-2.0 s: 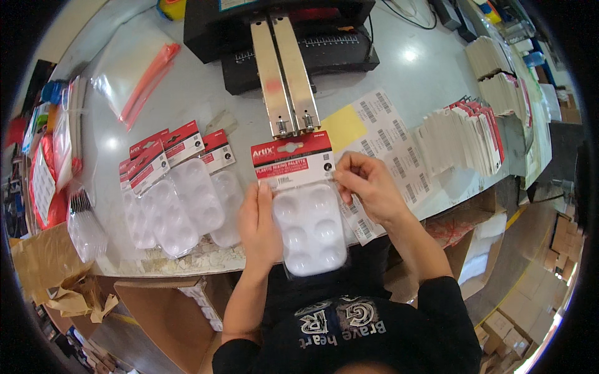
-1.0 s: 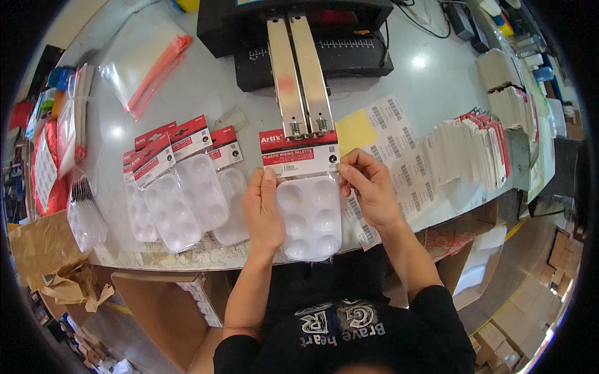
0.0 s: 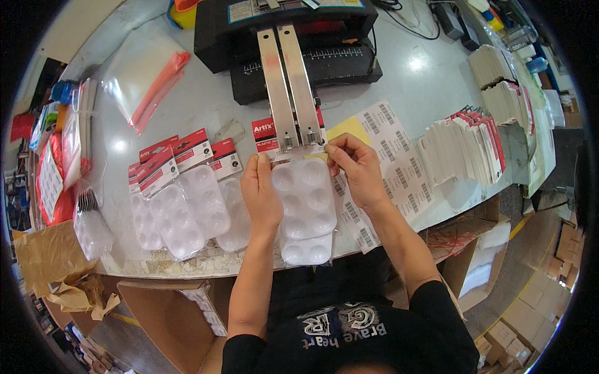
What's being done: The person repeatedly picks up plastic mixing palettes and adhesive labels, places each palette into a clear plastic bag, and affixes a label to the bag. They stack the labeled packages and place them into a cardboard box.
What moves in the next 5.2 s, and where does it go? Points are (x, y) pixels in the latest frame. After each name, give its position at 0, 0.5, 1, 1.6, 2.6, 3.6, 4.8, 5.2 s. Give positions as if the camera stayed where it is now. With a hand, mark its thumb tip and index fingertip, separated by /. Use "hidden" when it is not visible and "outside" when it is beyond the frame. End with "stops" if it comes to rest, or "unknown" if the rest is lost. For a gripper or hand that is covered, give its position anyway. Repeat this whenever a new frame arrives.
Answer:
bagged white palette with red header card: (300, 182) (173, 218) (172, 210) stops
bagged white mixing palette: (307, 251) (307, 251) (318, 241) (338, 251) (328, 255) (319, 247) (326, 266) (316, 252)
red Artix header card: hidden hidden hidden (477, 126) (487, 136) (477, 136) (342, 215) (325, 205)
left hand: (261, 154)/(273, 168) (165, 206)/(149, 195) (285, 195)/(272, 192) (274, 204)/(271, 204) (277, 213)/(272, 213) (289, 220)/(283, 219) (315, 237)/(319, 234) (283, 224)/(289, 221)
right hand: (329, 149)/(326, 153) (375, 178)/(377, 165) (474, 139)/(484, 133) (466, 141)/(476, 129) (475, 135)/(492, 120) (467, 154)/(490, 125) (333, 227)/(352, 203) (349, 185)/(352, 185)

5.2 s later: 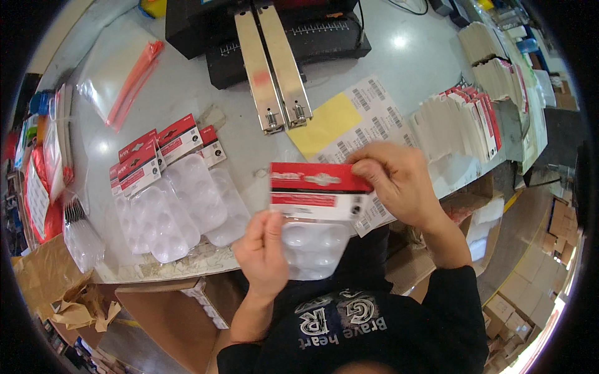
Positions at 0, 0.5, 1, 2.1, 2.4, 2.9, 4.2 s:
bagged white mixing palette: (314, 245) (302, 242) (291, 186) hidden hidden (229, 172) (229, 172)
bagged white mixing palette: (306, 226) (306, 226) (306, 226) (306, 226) (308, 223) (298, 212) (308, 215)
red Artix header card: (318, 191) (295, 179) (259, 121) hidden hidden hidden (215, 119)
small stack of red and black header cards: hidden hidden hidden (466, 97) (468, 115) (475, 143) (473, 156)
left hand: (274, 214)/(280, 210) (254, 209)/(268, 210) (242, 150)/(254, 163) (279, 193)/(248, 166) (286, 197)/(246, 167) (268, 182)/(243, 168) (283, 188)/(257, 175)
right hand: (343, 168)/(347, 168) (344, 205)/(341, 210) (316, 135)/(312, 138) (447, 101)/(460, 88) (442, 127)/(461, 102) (455, 140)/(471, 132) (452, 160)/(473, 147)

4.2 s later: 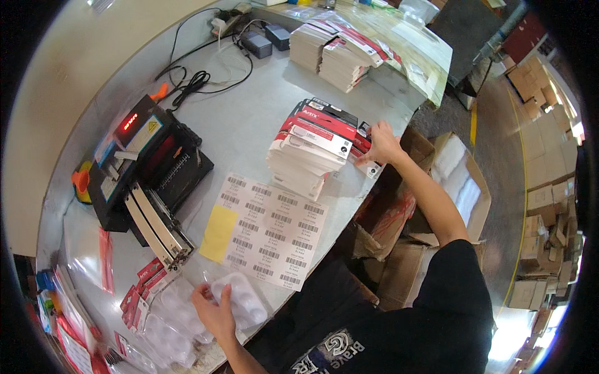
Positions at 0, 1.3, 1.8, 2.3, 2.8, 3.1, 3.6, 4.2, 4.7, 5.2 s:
bagged white mixing palette: (240, 299) (222, 320) (216, 313) (189, 287) (174, 319) (175, 322) (158, 327) stops
red Artix header card: (368, 154) (210, 292) (204, 280) (174, 258) (143, 299) (139, 302) (133, 307) stops
small stack of red and black header cards: (365, 150) (362, 165) (362, 165) (362, 165) (362, 165) (375, 153) (371, 145) (232, 223) (229, 222) (225, 223)
left hand: (226, 287)/(207, 286) (226, 304)/(228, 301) (207, 306)/(218, 305) (177, 275)/(193, 279) (156, 312)/(140, 307) (184, 301)/(168, 282) (221, 281)/(210, 285) (226, 294)/(221, 291) (229, 295)/(228, 291) (229, 296)/(230, 293)
right hand: (359, 165)/(372, 136) (218, 280)/(228, 267) (250, 277)/(255, 279) (213, 243)/(214, 246) (329, 211)/(337, 221) (373, 149)/(387, 129) (362, 153)/(375, 134) (271, 230)/(243, 193) (269, 237)/(245, 182) (268, 233)/(244, 182)

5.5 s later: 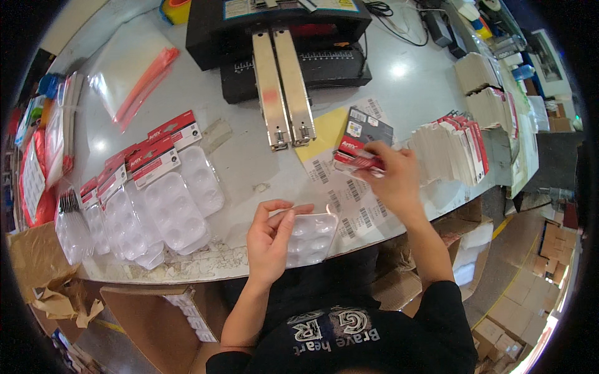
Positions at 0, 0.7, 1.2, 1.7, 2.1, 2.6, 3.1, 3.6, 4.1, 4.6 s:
bagged white mixing palette: (309, 238) (316, 251) (298, 239) (292, 195) (241, 209) (173, 194) (190, 195) (164, 206) (128, 212) (128, 230)
red Artix header card: (359, 157) (330, 207) (289, 185) (270, 138) (218, 152) (150, 157) (183, 135) (161, 145) (132, 133) (129, 166)
bunch of packaged palettes: (157, 198) (157, 198) (157, 198) (157, 198) (157, 198) (157, 198) (149, 205) (147, 207) (135, 211) (136, 221)
left hand: (294, 213)/(299, 210) (299, 224)/(301, 224) (256, 209)/(268, 210) (247, 157)/(258, 171) (195, 169)/(198, 170) (219, 208)/(207, 183) (143, 202)/(103, 199) (163, 202)/(118, 196) (141, 206)/(119, 198) (153, 213)/(119, 207)
right hand: (354, 181)/(368, 146) (327, 223)/(330, 190) (336, 205)/(332, 207) (321, 155)/(318, 159) (369, 133)/(369, 130) (360, 162)/(373, 120) (205, 170)/(226, 157) (177, 200)/(198, 156) (155, 196)/(167, 166) (176, 181)/(198, 185)

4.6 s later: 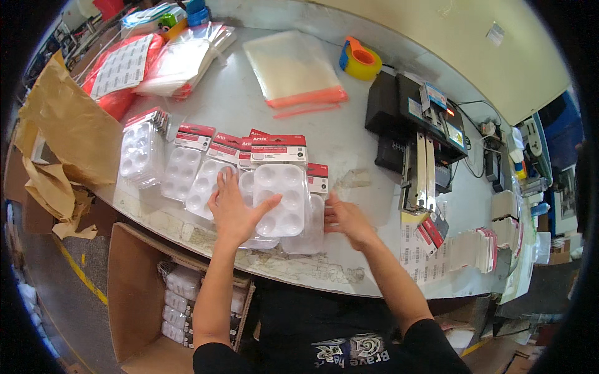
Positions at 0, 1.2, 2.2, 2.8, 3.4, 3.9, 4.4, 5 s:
bunch of packaged palettes: (267, 196) (269, 211) (308, 213) (298, 217) (318, 221) (334, 224) (342, 254) (328, 228)
left hand: (278, 200)/(230, 172) (243, 198)/(245, 187) (243, 200)/(221, 183) (288, 252)/(279, 208) (299, 257)/(289, 219) (321, 292)/(295, 218) (289, 240)/(276, 183) (315, 281)/(306, 214)
right hand: (323, 190)/(317, 203) (274, 237)/(294, 204) (328, 236)/(325, 213) (325, 243)/(326, 204) (333, 276)/(349, 206) (336, 301)/(344, 232) (361, 296)/(343, 248) (330, 281)/(352, 208)

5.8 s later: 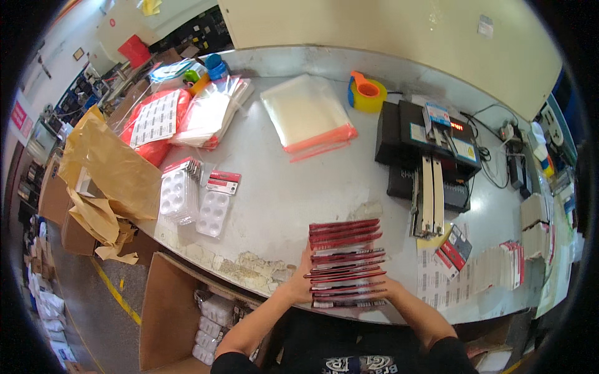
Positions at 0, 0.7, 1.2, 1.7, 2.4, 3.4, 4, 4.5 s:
bunch of packaged palettes: (346, 264) (314, 260) (313, 320) (315, 319) (328, 312) (341, 305) (268, 288) (259, 287)
clear plastic bag with red strip: hidden hidden hidden hidden hidden hidden (314, 120) (307, 142)
left hand: (340, 296)/(317, 234) (324, 300)/(328, 270) (321, 328)/(325, 309) (318, 325)/(328, 304) (310, 324)/(323, 296) (315, 338)/(336, 296) (299, 316)/(306, 286) (280, 308)/(286, 285)
right hand: (351, 289)/(346, 261) (346, 318)/(361, 263) (370, 336)/(374, 323) (366, 337)/(373, 320) (362, 343)/(363, 332) (355, 347)/(356, 332) (315, 234)/(307, 215) (309, 192)/(323, 164)

